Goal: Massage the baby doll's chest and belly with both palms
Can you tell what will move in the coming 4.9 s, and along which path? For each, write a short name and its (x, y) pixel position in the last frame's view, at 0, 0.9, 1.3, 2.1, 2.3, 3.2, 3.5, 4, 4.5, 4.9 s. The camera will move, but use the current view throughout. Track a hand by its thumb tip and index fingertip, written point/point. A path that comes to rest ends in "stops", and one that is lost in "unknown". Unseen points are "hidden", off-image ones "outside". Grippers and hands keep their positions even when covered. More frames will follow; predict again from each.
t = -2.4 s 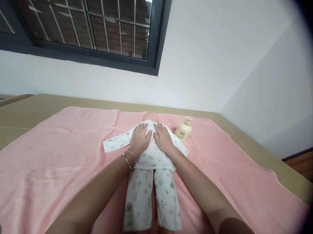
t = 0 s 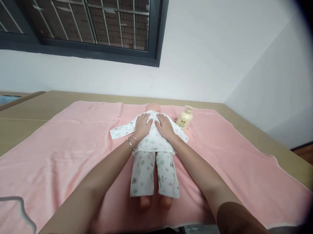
left hand: (151, 119)/(150, 114) (151, 119)/(149, 114) (150, 120)/(151, 119) (150, 120)/(148, 115) (151, 120)/(151, 116) (148, 119)/(147, 112) (147, 118)/(147, 112) (147, 118)/(147, 113) (155, 118)/(154, 114) (168, 99)/(179, 102)
right hand: (156, 121)/(155, 115) (156, 121)/(156, 114) (153, 122)/(152, 117) (154, 119)/(153, 114) (154, 120)/(151, 114) (153, 119)/(154, 111) (153, 119)/(152, 111) (152, 120)/(153, 111) (169, 111)/(169, 105) (186, 109)/(183, 102)

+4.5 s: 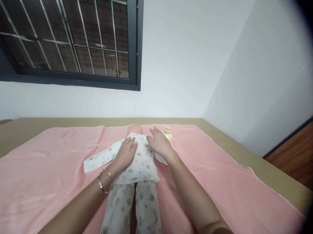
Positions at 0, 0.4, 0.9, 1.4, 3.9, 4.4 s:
left hand: (136, 143)/(136, 138) (148, 123)/(159, 124) (143, 125)/(157, 127) (111, 122)/(126, 119) (118, 136)/(124, 130) (125, 140)/(130, 141)
right hand: (148, 136)/(149, 129) (165, 132)/(163, 125) (164, 128)/(163, 131) (166, 130)/(163, 126) (117, 166)/(122, 139) (134, 147)/(135, 140)

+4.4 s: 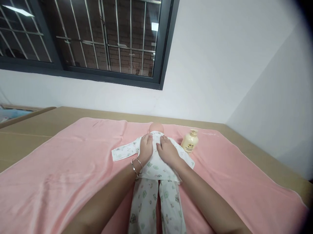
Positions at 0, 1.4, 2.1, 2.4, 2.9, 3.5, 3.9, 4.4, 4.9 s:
left hand: (151, 135)/(154, 137) (154, 140)/(154, 134) stops

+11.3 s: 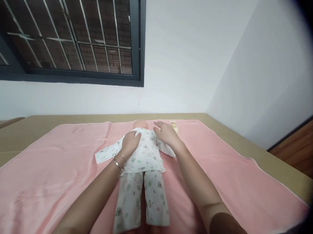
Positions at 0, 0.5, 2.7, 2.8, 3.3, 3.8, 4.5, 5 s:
left hand: (140, 133)/(140, 133) (155, 117)/(166, 119) (146, 141)/(152, 131) (143, 140)/(151, 131) (142, 148)/(146, 138) (114, 123)/(125, 120) (128, 133)/(133, 132) (134, 134)/(138, 137)
right hand: (155, 128)/(153, 122) (170, 126)/(169, 125) (136, 157)/(129, 139) (138, 152)/(134, 133) (116, 210)/(99, 185) (131, 149)/(128, 140) (133, 149)/(130, 142) (139, 144)/(139, 136)

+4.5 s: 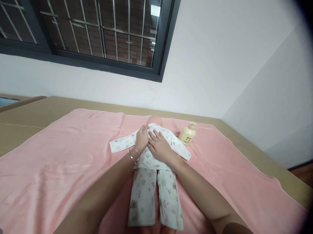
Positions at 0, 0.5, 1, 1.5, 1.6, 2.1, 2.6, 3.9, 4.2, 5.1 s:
left hand: (145, 126)/(149, 126) (151, 128)/(153, 131) (153, 132)/(153, 128) (152, 132)/(153, 128) (153, 132)/(154, 128) (153, 133)/(153, 131) (155, 134)/(156, 131) (154, 134)/(154, 127) stops
right hand: (149, 143)/(146, 136) (155, 139)/(155, 130) (157, 132)/(159, 131) (157, 132)/(158, 130) (157, 133)/(157, 128) (158, 134)/(158, 133) (159, 135)/(157, 130) (158, 134)/(159, 127) unknown

